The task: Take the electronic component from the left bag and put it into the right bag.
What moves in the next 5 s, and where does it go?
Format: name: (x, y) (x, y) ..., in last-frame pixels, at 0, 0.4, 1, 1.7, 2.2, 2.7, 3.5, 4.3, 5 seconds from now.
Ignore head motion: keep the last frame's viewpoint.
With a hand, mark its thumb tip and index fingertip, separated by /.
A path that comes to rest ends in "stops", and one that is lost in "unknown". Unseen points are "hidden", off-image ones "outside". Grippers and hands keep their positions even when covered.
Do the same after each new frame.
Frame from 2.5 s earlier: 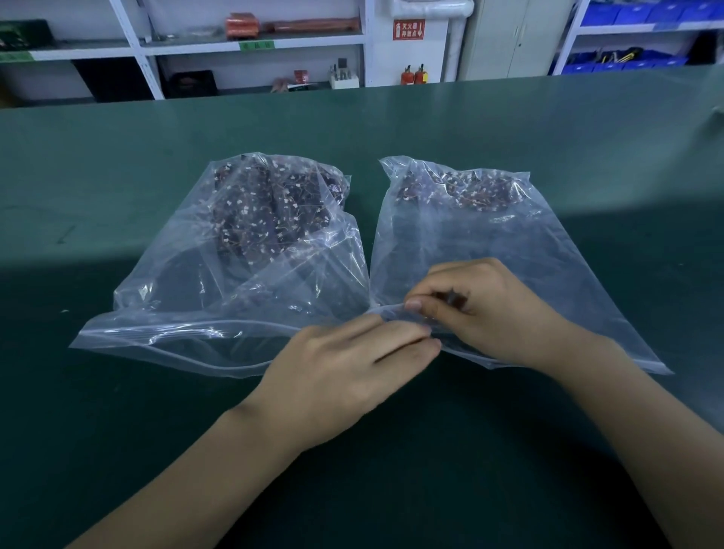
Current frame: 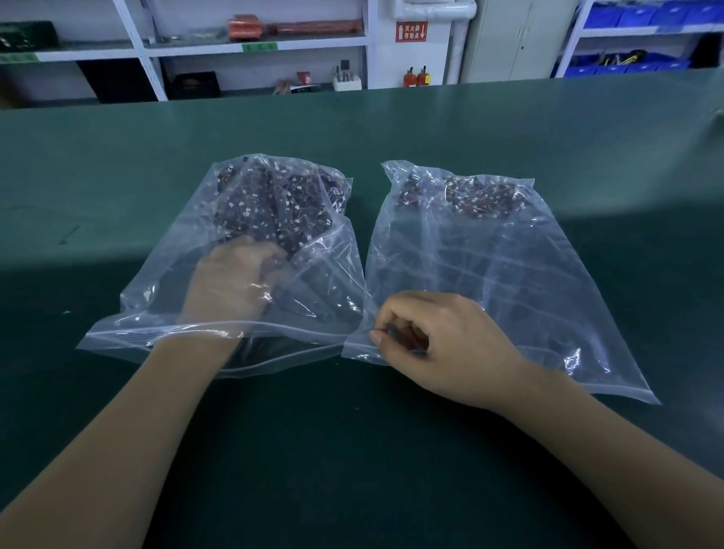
small black wired circuit board: hidden hidden (274, 335) (352, 358) (343, 317) (340, 325) (347, 332) (346, 337) (360, 339)
right hand: (379, 335)/(388, 341) (376, 333)/(387, 340) (376, 334)/(383, 339) (367, 326)/(359, 320) (364, 324)/(362, 328) (366, 321)/(359, 328) (365, 328)/(356, 332) (365, 334)/(358, 338) (393, 334)/(395, 334)

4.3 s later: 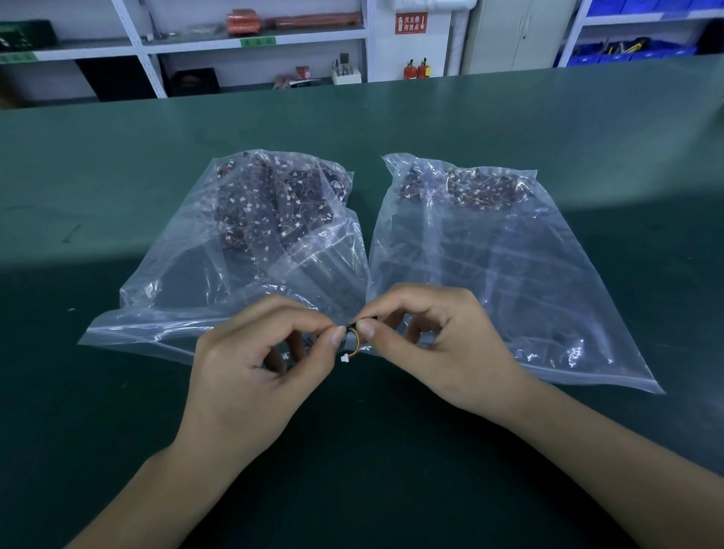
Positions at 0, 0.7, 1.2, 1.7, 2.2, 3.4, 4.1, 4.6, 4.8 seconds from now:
small black wired circuit board: (350, 329) (364, 331) (403, 333) hidden hidden hidden hidden hidden hidden
small black wired circuit board: hidden hidden hidden hidden (317, 350) (357, 336) (349, 323) stops
left hand: (331, 327)/(330, 342) (333, 331)/(346, 319) (362, 338)/(388, 337) (375, 366)/(395, 334) (311, 356)/(308, 334) (346, 343)/(358, 350) (345, 332)/(348, 329) (334, 335)/(341, 341) (334, 339)/(341, 346)
right hand: (369, 327)/(362, 331) (396, 327)/(399, 327) (401, 305)/(400, 313) (394, 312)/(395, 318) (387, 341)/(394, 335) (370, 339)/(364, 332) (368, 320)/(364, 321) (367, 323)/(365, 328) (367, 329)/(368, 333)

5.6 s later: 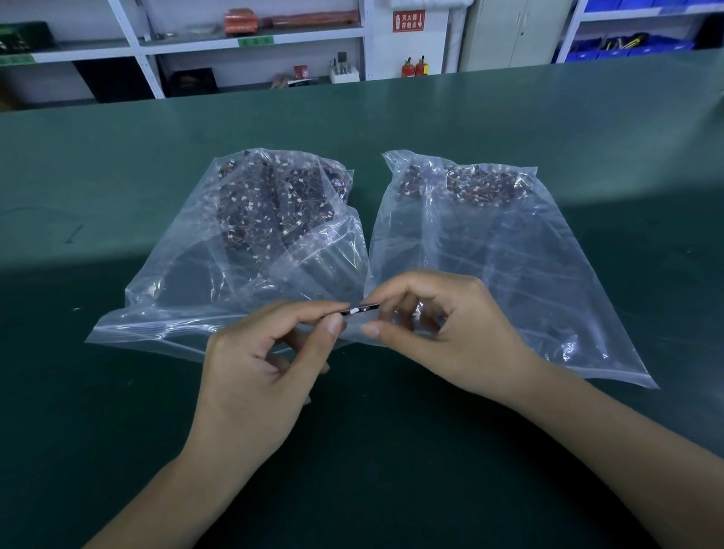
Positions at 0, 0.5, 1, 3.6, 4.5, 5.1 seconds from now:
small black wired circuit board: (358, 310) (361, 327) (405, 323) hidden hidden hidden
small black wired circuit board: hidden hidden hidden hidden (347, 353) (377, 287)
left hand: (333, 321)/(346, 308) (331, 329)/(343, 322) (377, 319)/(383, 322) (261, 262)/(264, 254) (322, 360)/(332, 346) (351, 302)/(358, 293)
right hand: (368, 328)/(369, 308) (398, 307)/(394, 310) (399, 293)/(396, 294) (386, 325)/(377, 330) (375, 310)/(360, 318) (396, 277)/(379, 290)

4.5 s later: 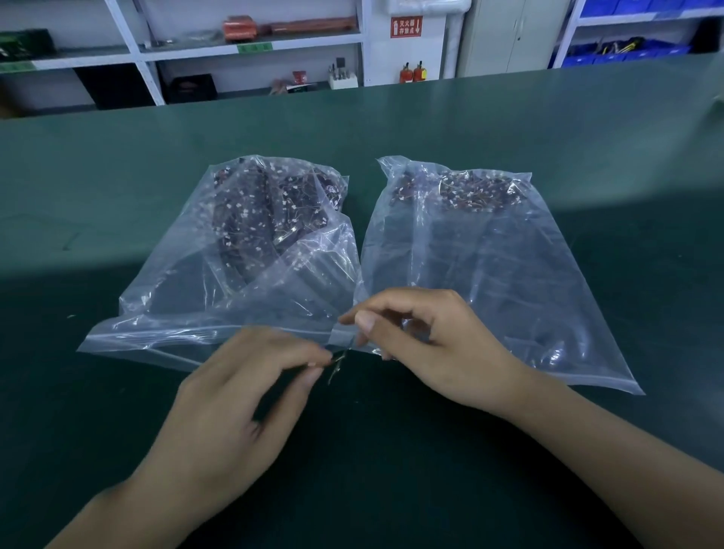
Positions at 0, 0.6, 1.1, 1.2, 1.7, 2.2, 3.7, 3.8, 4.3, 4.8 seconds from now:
small black wired circuit board: (337, 361) (368, 295) (359, 300) (357, 301) (352, 306) (354, 313) (381, 334) (385, 333) (394, 326) hidden
left hand: (311, 368)/(322, 354) (342, 309)/(347, 301) (349, 310)/(340, 319) (346, 310)/(345, 323) (337, 311)/(342, 320) (338, 318)/(343, 326) (348, 328)/(348, 324) (353, 331)/(355, 327) (373, 337)/(364, 343) (343, 340)/(292, 370)
right hand: (365, 317)/(351, 325) (386, 284)/(370, 297) (375, 295)/(364, 311) (371, 304)/(360, 318) (367, 310)/(363, 317) (367, 316)/(366, 326) (393, 320)/(389, 322) (393, 311)/(389, 316) (393, 301)/(383, 302) (386, 330)/(380, 326)

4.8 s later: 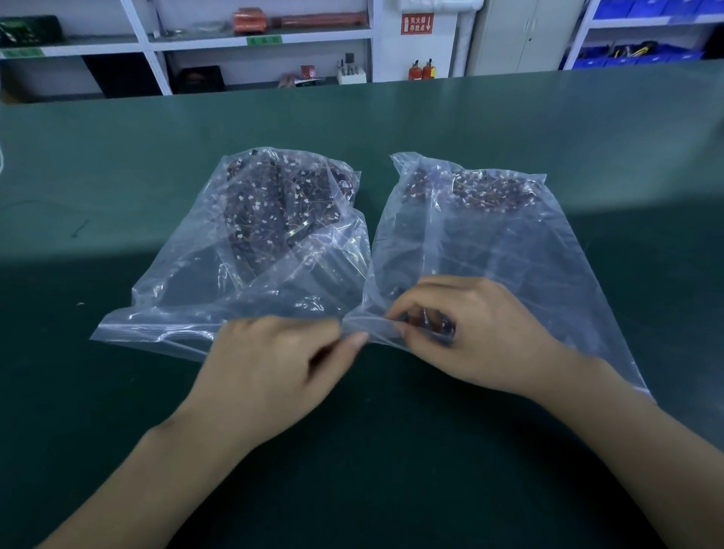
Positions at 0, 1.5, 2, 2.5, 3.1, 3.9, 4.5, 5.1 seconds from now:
small black wired circuit board: hidden hidden (330, 378) (399, 331) (379, 300) (374, 313) stops
right hand: (400, 328)/(393, 323) (394, 339)/(389, 333) (396, 335)/(391, 329) (396, 301)/(386, 307) (414, 273)/(379, 289) (381, 315)/(380, 321) (379, 314)/(378, 322) (383, 316)/(383, 326)

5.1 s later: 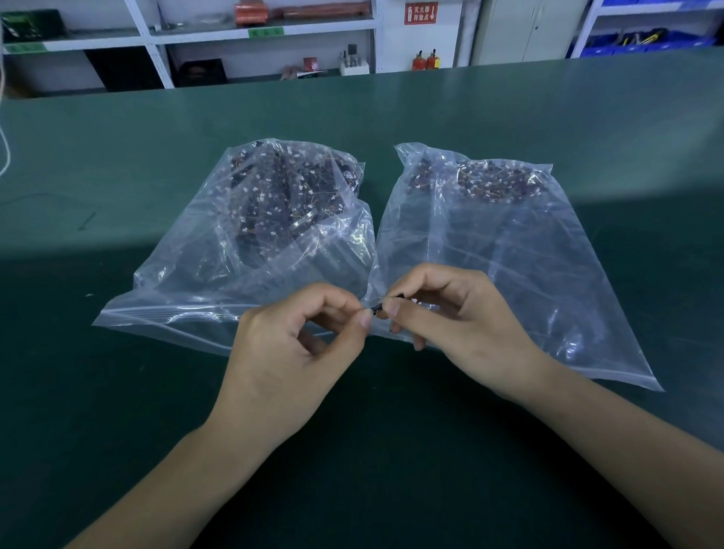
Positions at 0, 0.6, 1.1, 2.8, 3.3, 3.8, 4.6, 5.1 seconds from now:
small black wired circuit board: (380, 306) (367, 318) (409, 316) hidden hidden hidden hidden hidden
left hand: (365, 316)/(360, 324) (353, 316)/(360, 308) (379, 309)/(381, 308) (273, 280)/(276, 259) unknown
right hand: (389, 305)/(389, 315) (406, 320)/(403, 312) (410, 293)/(406, 295) (397, 311)/(397, 317) (395, 318)/(397, 322) (395, 316)/(397, 321) (394, 318)/(395, 321) (392, 319)/(393, 316)

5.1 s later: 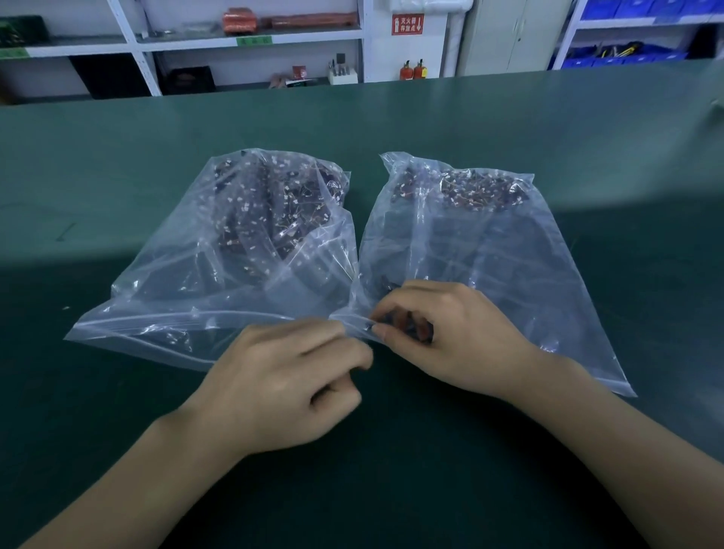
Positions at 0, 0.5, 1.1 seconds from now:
left hand: (326, 352)/(351, 361) (334, 302)/(345, 287) (331, 302)/(347, 289)
right hand: (376, 329)/(377, 325) (388, 280)/(365, 311) (384, 286)/(372, 302)

